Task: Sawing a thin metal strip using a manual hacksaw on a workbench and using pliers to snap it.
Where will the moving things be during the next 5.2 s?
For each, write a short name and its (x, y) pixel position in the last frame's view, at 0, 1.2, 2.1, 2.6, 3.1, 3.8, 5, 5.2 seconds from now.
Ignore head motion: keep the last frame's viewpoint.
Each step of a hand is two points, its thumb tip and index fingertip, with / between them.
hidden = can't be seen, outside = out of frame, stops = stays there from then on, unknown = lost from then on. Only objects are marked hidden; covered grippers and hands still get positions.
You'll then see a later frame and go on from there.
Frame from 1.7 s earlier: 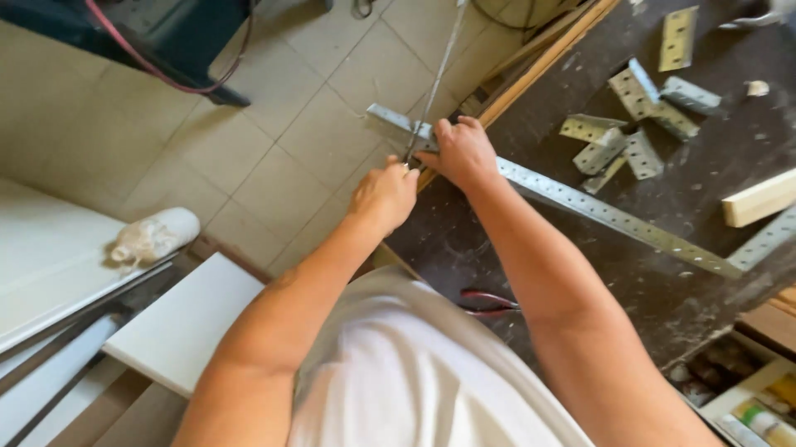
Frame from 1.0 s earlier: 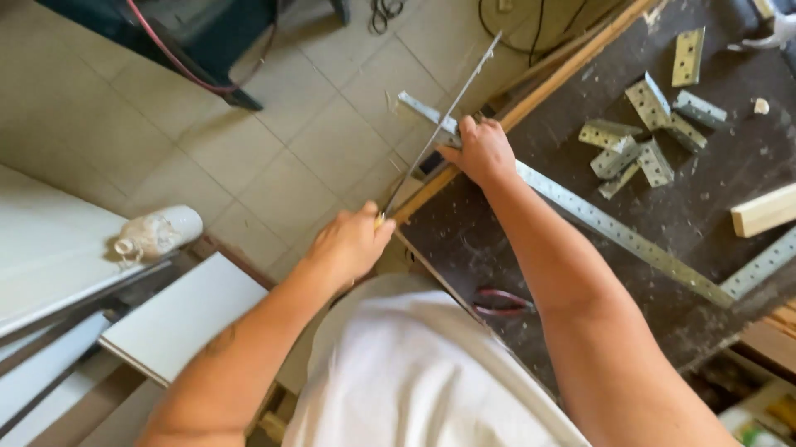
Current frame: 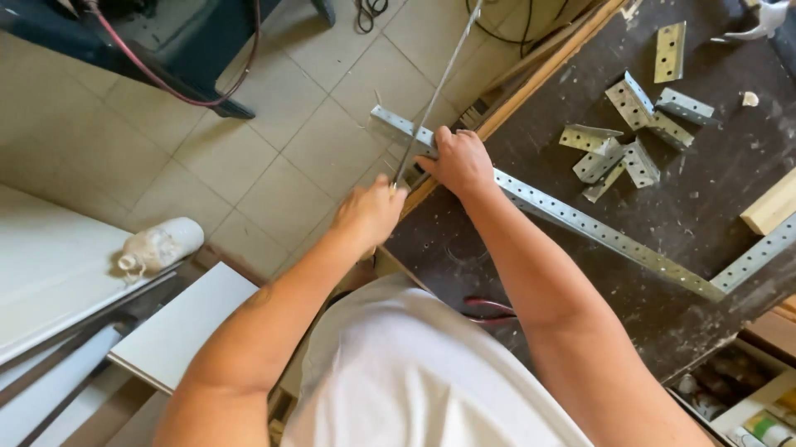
hacksaw with wooden handle: (427, 114) (415, 138) (411, 128) (446, 114) (450, 108) (371, 172) (437, 251) (456, 250)
long perforated metal angle strip: (547, 204) (551, 204) (544, 207) (559, 214) (566, 213) (559, 215) (536, 214) (546, 219)
left hand: (405, 192)/(385, 188) (387, 225)/(371, 221) (391, 201)/(366, 204) (416, 172)/(387, 190) (423, 172)/(394, 190) (314, 283)/(294, 278) (361, 217)/(358, 204) (377, 218)/(377, 203)

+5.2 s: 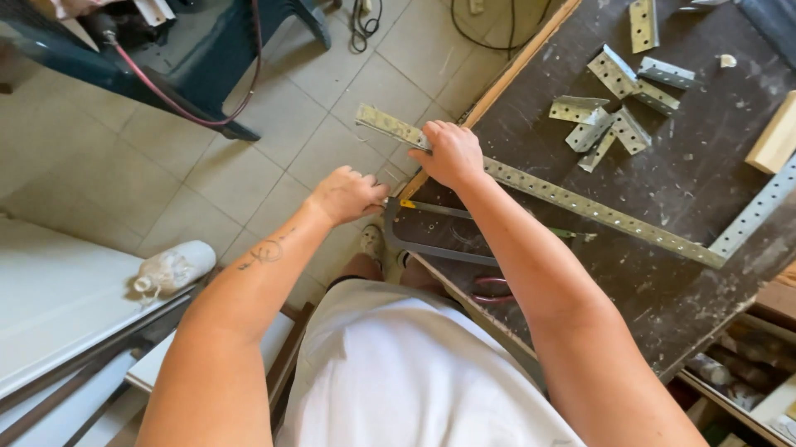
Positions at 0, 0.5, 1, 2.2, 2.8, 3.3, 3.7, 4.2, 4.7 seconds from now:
hacksaw with wooden handle: (458, 231) (448, 231) (448, 231) (448, 231) (450, 232) (236, 206) (322, 131) (404, 106) (405, 122)
long perforated metal angle strip: (541, 189) (526, 176) (501, 156) (500, 154) (511, 164) (521, 172) (529, 177) (553, 186) (559, 187)
left hand: (379, 210)/(377, 194) (383, 122)/(377, 110) (380, 106)/(380, 109) (391, 119)/(387, 121) (359, 200)/(373, 197) (105, 196)/(120, 174) (229, 206)/(240, 199) (375, 174)/(366, 195) (386, 168)/(368, 189)
right hand: (413, 157)/(429, 143) (412, 151)/(434, 144) (413, 151)/(439, 143) (404, 138)/(432, 136) (400, 144)/(426, 131) (406, 145)/(428, 139) stops

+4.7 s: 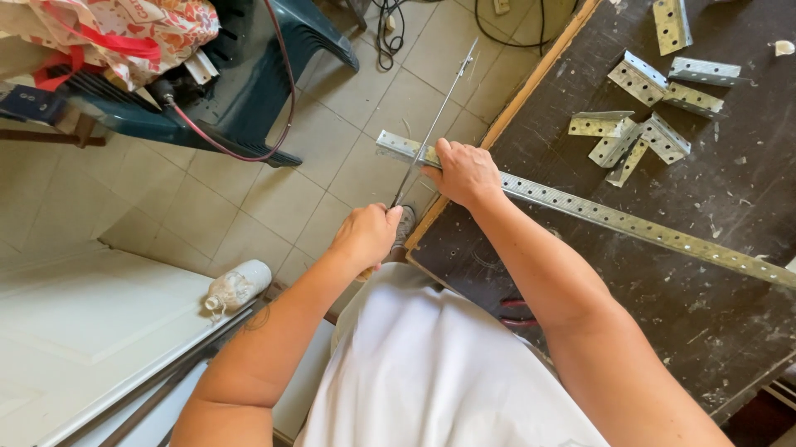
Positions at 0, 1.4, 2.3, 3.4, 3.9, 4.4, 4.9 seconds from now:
hacksaw with wooden handle: (415, 161) (416, 148) (405, 156) (439, 173) (448, 156) (446, 164) (443, 167)
long perforated metal angle strip: (585, 209) (574, 209) (565, 203) (590, 205) (581, 205) (601, 197) (599, 195)
left hand: (397, 211)/(385, 227) (401, 204)/(392, 223) (393, 214)/(385, 229) (434, 237)/(418, 245) (436, 211)/(423, 216) (433, 225)/(415, 232) (435, 231)/(419, 238)
right hand: (425, 172)/(444, 160) (424, 174)/(448, 162) (430, 184)/(448, 157) (481, 134)/(507, 103) (481, 136)/(502, 106) (475, 145)/(488, 113) (476, 148)/(487, 118)

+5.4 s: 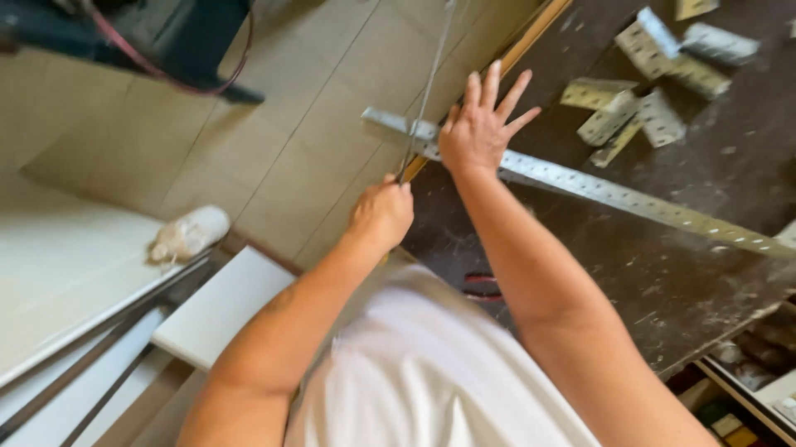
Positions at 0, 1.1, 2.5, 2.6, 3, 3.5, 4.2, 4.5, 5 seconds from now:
hacksaw with wooden handle: (419, 118) (408, 137) (416, 136) (414, 134) (414, 138) (426, 111) (420, 127) (410, 137) (402, 128)
long perforated metal angle strip: (576, 183) (563, 182) (576, 180) (573, 179) (579, 178) (571, 174) (575, 177) (563, 179) (558, 179)
left hand: (406, 186)/(395, 195) (386, 203)/(376, 209) (386, 205)/(368, 210) (389, 206)/(372, 208) (390, 213)/(375, 213) (406, 177)/(392, 182) (393, 194)/(381, 199) (393, 200)/(381, 204) (385, 192)/(371, 197)
right hand: (456, 109)/(473, 74) (464, 104)/(464, 90) (430, 147)/(449, 120) (426, 143)/(443, 112) (428, 138)/(441, 113) (424, 139)/(440, 106) (423, 136)/(441, 110) (419, 144)/(435, 116) (405, 148)/(419, 122)

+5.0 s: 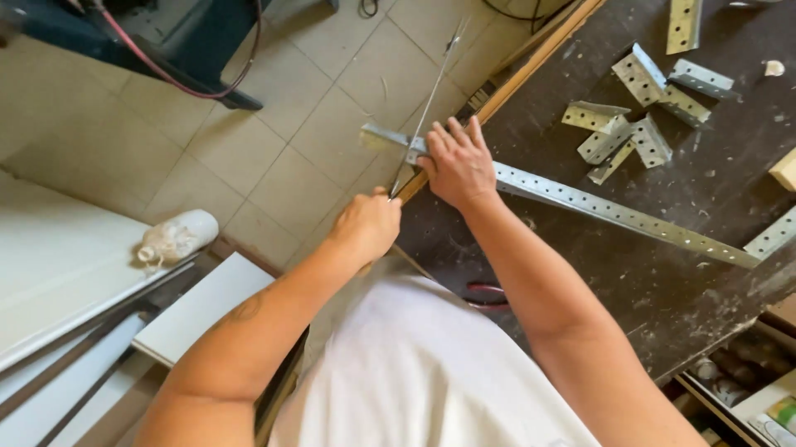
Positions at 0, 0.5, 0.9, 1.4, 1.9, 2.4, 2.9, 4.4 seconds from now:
hacksaw with wooden handle: (414, 139) (400, 167) (411, 144) (424, 154) (441, 130) (429, 153) (426, 149) (421, 158)
long perforated metal angle strip: (560, 195) (553, 209) (551, 205) (554, 207) (562, 206) (584, 200) (583, 199) (572, 200)
left hand: (395, 200)/(379, 205) (367, 233)/(353, 239) (397, 191)/(383, 195) (389, 212)/(372, 218) (411, 193)/(398, 203) (409, 211)/(393, 219) (404, 206)/(389, 215) (395, 213)/(385, 219)
right hand: (415, 159)/(429, 134) (414, 154)/(434, 133) (414, 164)/(429, 144) (438, 148)/(460, 141) (446, 145)/(464, 131) (445, 148)/(461, 133) (436, 155)/(450, 143) (430, 155)/(443, 142)

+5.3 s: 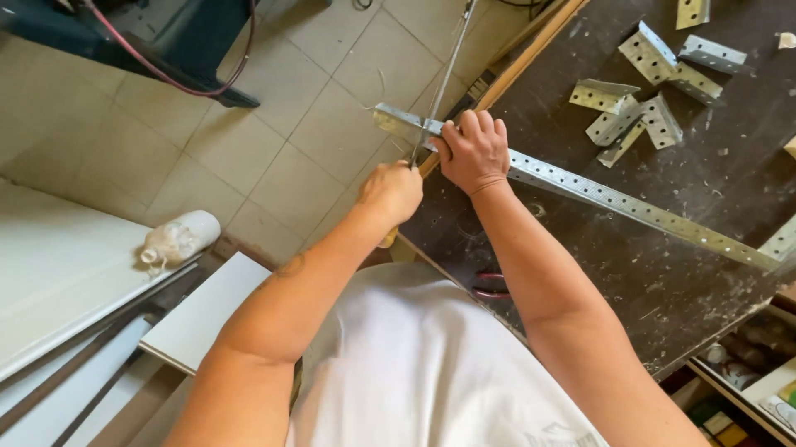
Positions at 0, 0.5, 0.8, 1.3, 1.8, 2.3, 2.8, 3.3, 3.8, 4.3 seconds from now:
hacksaw with wooden handle: (433, 112) (421, 130) (413, 140) (421, 128) (383, 122) (324, 236) (355, 235) (459, 221) (445, 221) (445, 221)
long perforated metal angle strip: (575, 185) (577, 181) (580, 185) (585, 187) (570, 190) (551, 183) (560, 189) (575, 193) (539, 177) (517, 157)
left hand: (411, 169)/(404, 183) (395, 186)/(385, 194) (398, 188)/(387, 203) (405, 177)/(396, 187) (368, 191)/(358, 202) (206, 253)/(202, 262) (269, 224)/(266, 216) (377, 210)/(386, 189) (403, 156)/(404, 124) (407, 144)/(411, 133)
right hand: (434, 134)/(450, 131) (435, 135)/(450, 133) (430, 137)/(444, 130) (433, 134)/(445, 129) (428, 138)/(447, 129) (459, 146)/(450, 130) (447, 147)/(453, 128) (446, 141)/(452, 134) (439, 140)/(446, 138) (422, 140)/(449, 143)

